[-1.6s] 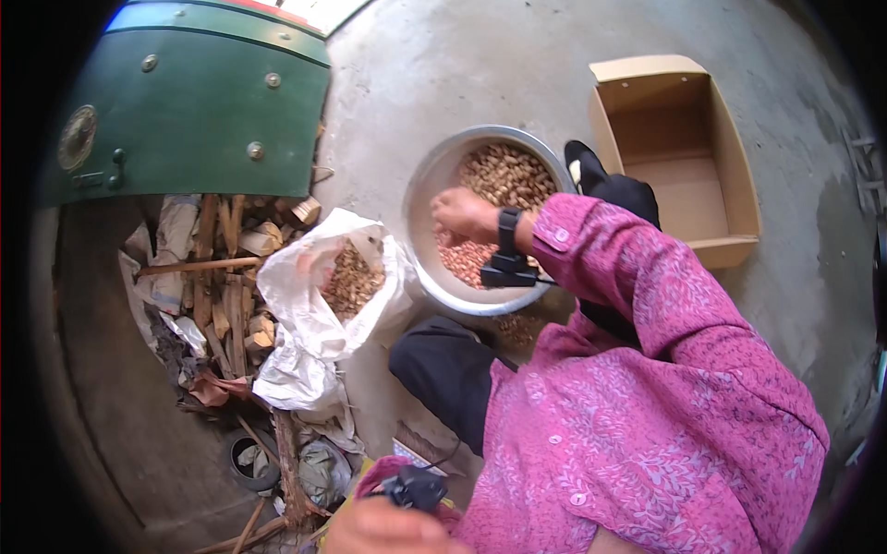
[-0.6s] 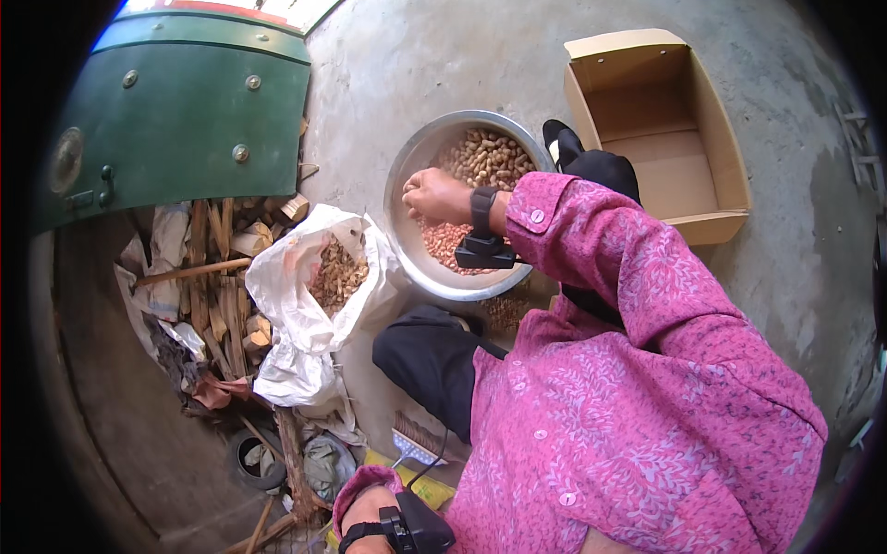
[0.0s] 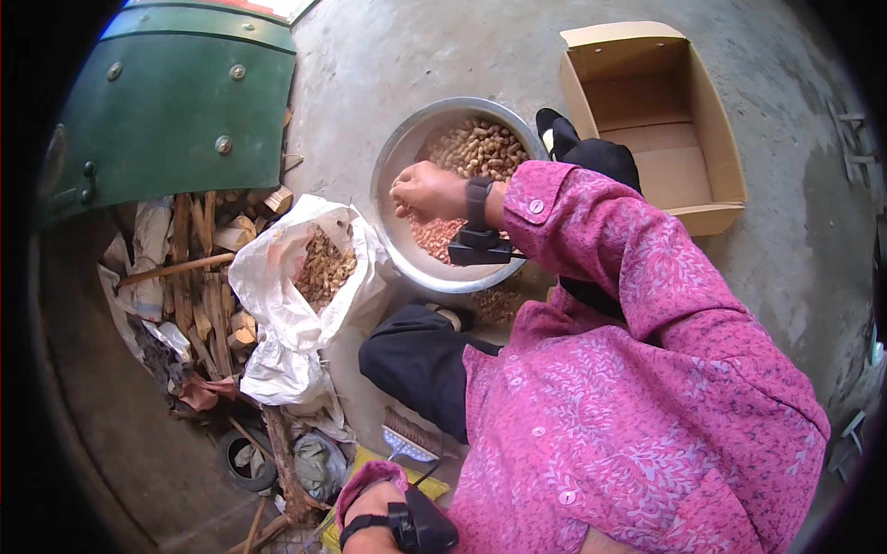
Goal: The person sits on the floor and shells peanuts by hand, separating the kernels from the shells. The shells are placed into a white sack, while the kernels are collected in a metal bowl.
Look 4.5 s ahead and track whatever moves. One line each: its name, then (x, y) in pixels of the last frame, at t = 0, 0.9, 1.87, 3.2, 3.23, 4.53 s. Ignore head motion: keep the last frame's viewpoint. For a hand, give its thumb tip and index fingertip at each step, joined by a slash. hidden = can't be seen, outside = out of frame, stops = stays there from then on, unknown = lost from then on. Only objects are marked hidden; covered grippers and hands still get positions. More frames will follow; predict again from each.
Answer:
handful of unshelled peanuts: hidden (416, 221) (366, 318) (331, 385) stops
left hand: outside (333, 327)/(373, 306) (351, 299)/(362, 290) (320, 381)/(327, 365) (321, 383)/(328, 366) (327, 393)/(339, 374)
right hand: (392, 193)/(392, 200) (386, 208)/(390, 216) (345, 323)/(346, 295) (567, 275)/(569, 274) (567, 275)/(569, 274) (544, 304)/(547, 303)

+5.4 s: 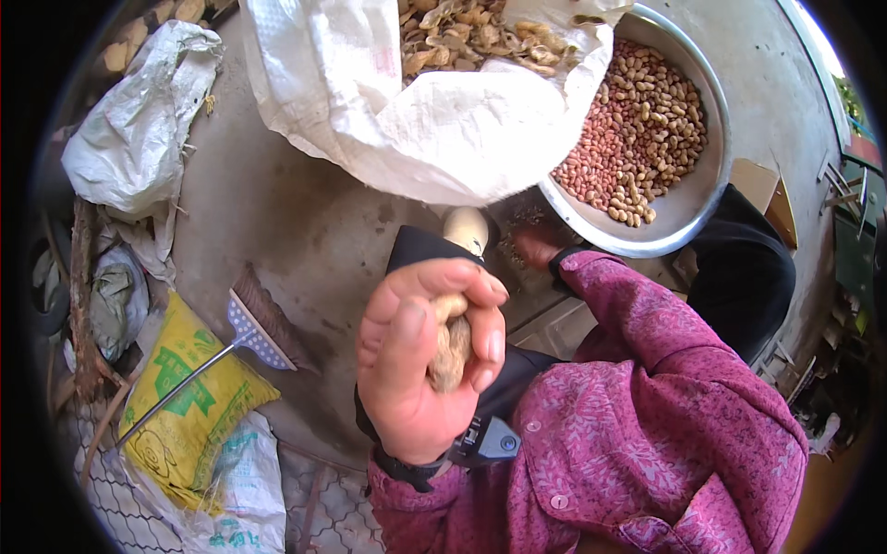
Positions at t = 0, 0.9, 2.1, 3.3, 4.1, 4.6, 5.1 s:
handful of unshelled peanuts: (449, 343) (685, 177) (726, 185) (720, 207) (720, 198) (710, 199) (726, 188)
left hand: (393, 310)/(461, 269) (692, 120)/(703, 147) (745, 154)/(741, 150) (737, 179)/(739, 181) (737, 165)/(738, 160) (723, 166)/(723, 159) (743, 150)/(740, 135)
right hand: (523, 253)/(524, 254) (739, 151)/(721, 137) (774, 150)/(757, 161) (750, 176)/(745, 178) (759, 164)/(752, 174) (747, 167)/(739, 171) (766, 152)/(750, 162)

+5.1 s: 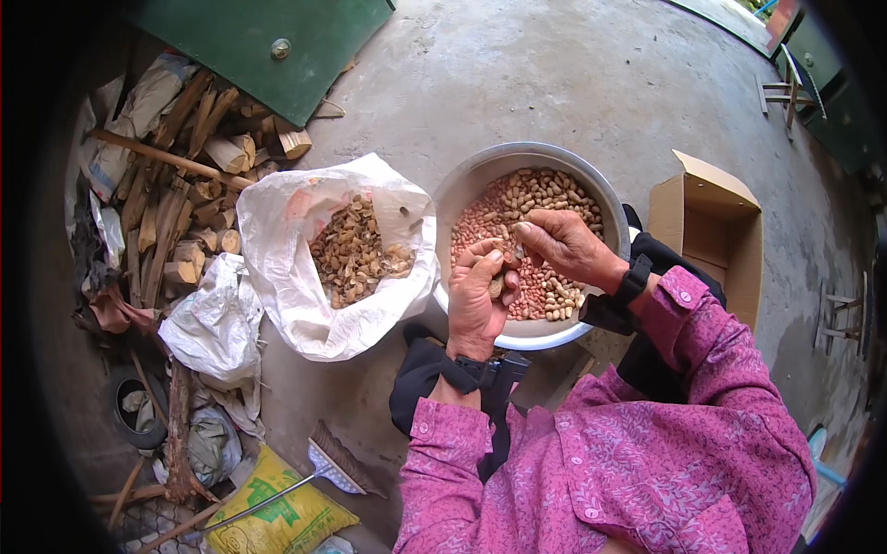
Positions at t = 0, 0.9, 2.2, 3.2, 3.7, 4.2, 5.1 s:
handful of unshelled peanuts: (498, 284) (504, 290) (508, 293) (509, 296) (504, 303) (504, 309) (504, 295)
left hand: (495, 252)/(494, 242) (508, 254)/(509, 246) (478, 244)/(521, 257) (515, 267)/(517, 260) (516, 275)/(516, 269) (515, 280)/(521, 276) (502, 260)/(509, 254)
right hand: (524, 231)/(531, 243) (515, 233)/(515, 259) (509, 264)/(509, 257) (513, 251)/(524, 250) (510, 264)/(532, 260) (512, 266)/(535, 267) (516, 243)/(528, 252)

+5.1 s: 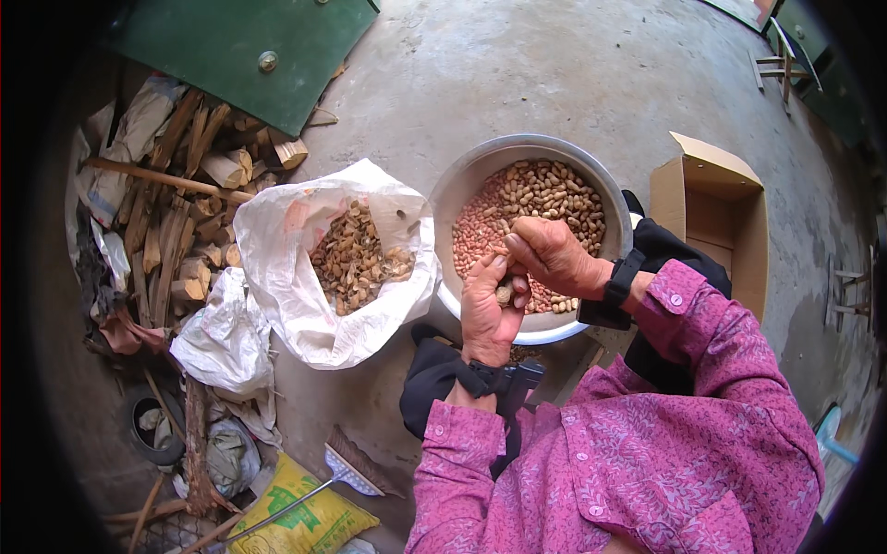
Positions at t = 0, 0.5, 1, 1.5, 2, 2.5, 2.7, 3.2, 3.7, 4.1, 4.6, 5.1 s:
left hand: (499, 257)/(506, 250) (492, 256)/(495, 252) (490, 254)/(493, 254) (512, 255)/(514, 248) (517, 258)/(520, 257) (491, 268)/(500, 271) (467, 258)/(491, 256) (481, 243)/(511, 232) (488, 240)/(519, 234) (504, 256)/(511, 248) (512, 266)/(514, 254) (514, 269)/(515, 261)
right hand: (512, 240)/(526, 247) (521, 221)/(530, 229) (525, 205)/(523, 225) (510, 230)/(514, 241) (544, 186)/(537, 188) (462, 197)/(443, 210) (478, 208)/(466, 219) (505, 256)/(498, 256) (516, 263)/(510, 258) (518, 233)/(526, 240) (513, 240)/(524, 242) (508, 254)/(527, 254)

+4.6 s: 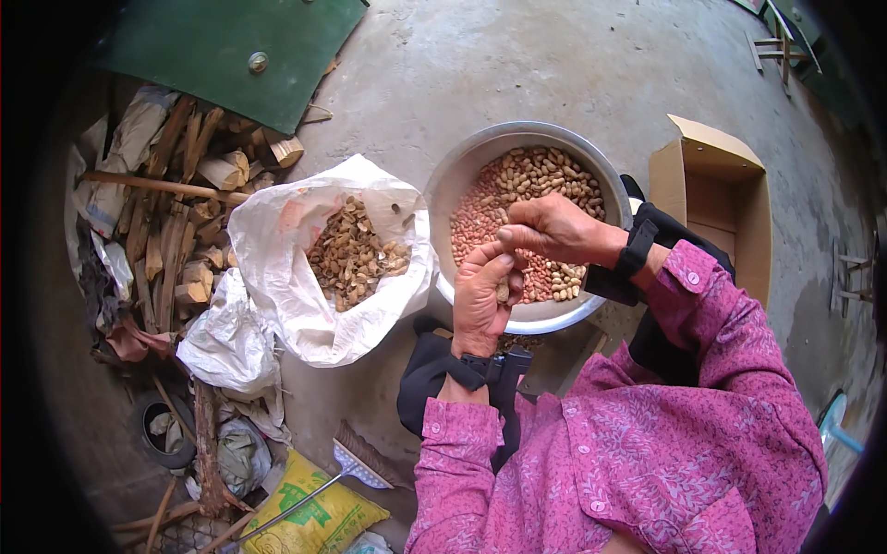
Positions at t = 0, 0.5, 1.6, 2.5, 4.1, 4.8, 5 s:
left hand: (507, 257)/(509, 245) (509, 260)/(510, 252) (509, 260)/(515, 254) (511, 268)/(514, 267) (510, 259)/(514, 257) (497, 247)/(504, 246) (500, 248)/(507, 248)
right hand: (506, 230)/(519, 232) (502, 245)/(522, 244) (503, 239)/(512, 246) (504, 295)/(472, 254) (504, 239)/(511, 255) (508, 232)/(514, 244) (505, 241)/(513, 245)

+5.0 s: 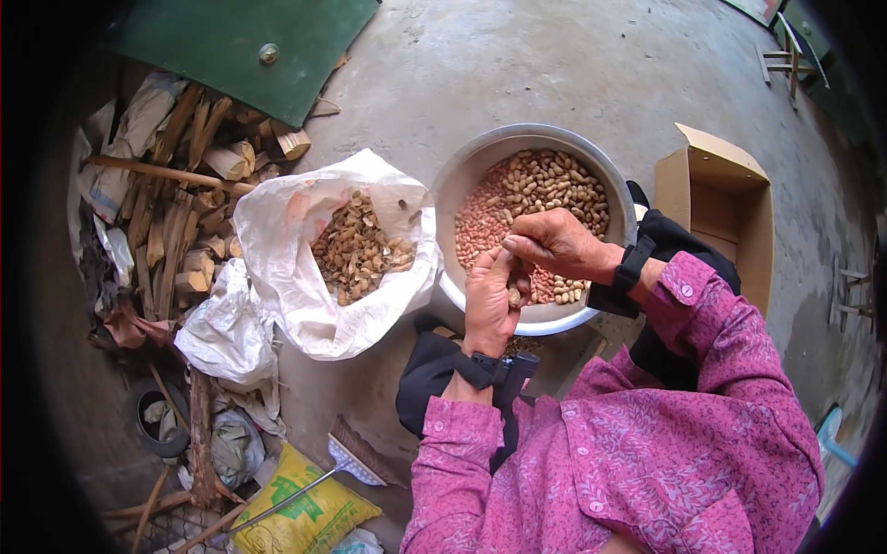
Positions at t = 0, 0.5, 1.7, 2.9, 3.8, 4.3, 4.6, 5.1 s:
handful of unshelled peanuts: (514, 294) (515, 294) (487, 337) hidden hidden hidden (507, 268) (520, 248)
left hand: (506, 248)/(513, 249) (510, 248)/(520, 252) (484, 292)/(488, 293) (517, 226)/(515, 226) (521, 245)/(524, 242) (491, 235)/(505, 241) (472, 225)/(506, 227) (494, 212)/(525, 214)
right hand: (512, 242)/(519, 246) (515, 233)/(526, 242) (514, 226)/(523, 215) (502, 216)/(499, 213) (556, 208)/(556, 210) (483, 193)/(474, 194) (524, 258)/(512, 240) (536, 233)/(534, 229)

